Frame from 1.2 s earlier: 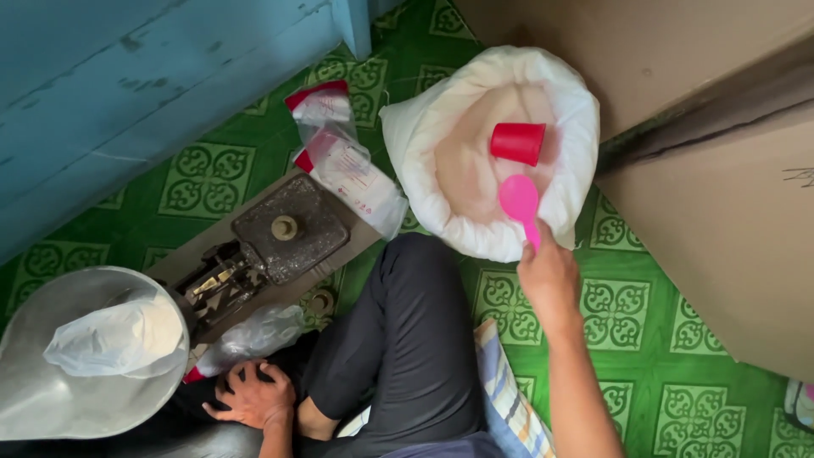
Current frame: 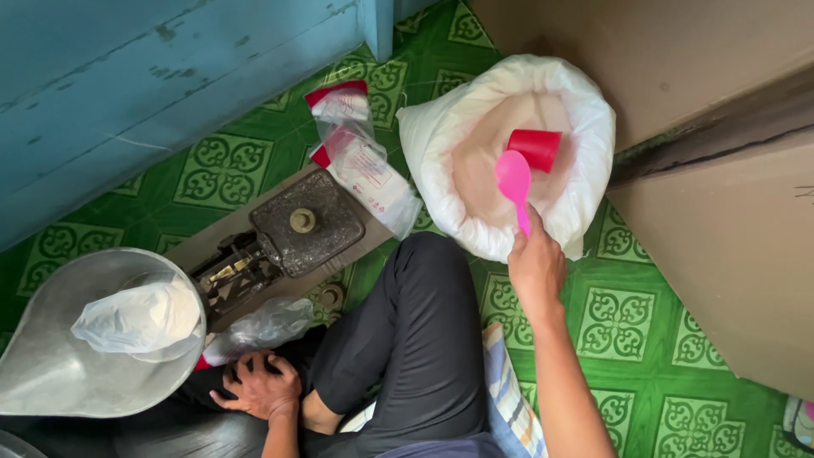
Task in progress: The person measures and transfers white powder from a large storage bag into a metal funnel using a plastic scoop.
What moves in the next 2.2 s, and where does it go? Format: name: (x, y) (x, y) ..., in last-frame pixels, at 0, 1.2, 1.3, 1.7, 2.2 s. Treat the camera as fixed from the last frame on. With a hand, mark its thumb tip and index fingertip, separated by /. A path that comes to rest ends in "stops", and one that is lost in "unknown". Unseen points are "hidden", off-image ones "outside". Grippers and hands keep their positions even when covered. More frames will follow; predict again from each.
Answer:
pink plastic scoop: (515, 182) (495, 188) stops
right hand: (519, 238)/(527, 204) (500, 241)/(507, 213) (503, 239)/(508, 214) (509, 234)/(494, 227) (502, 236)/(500, 223)

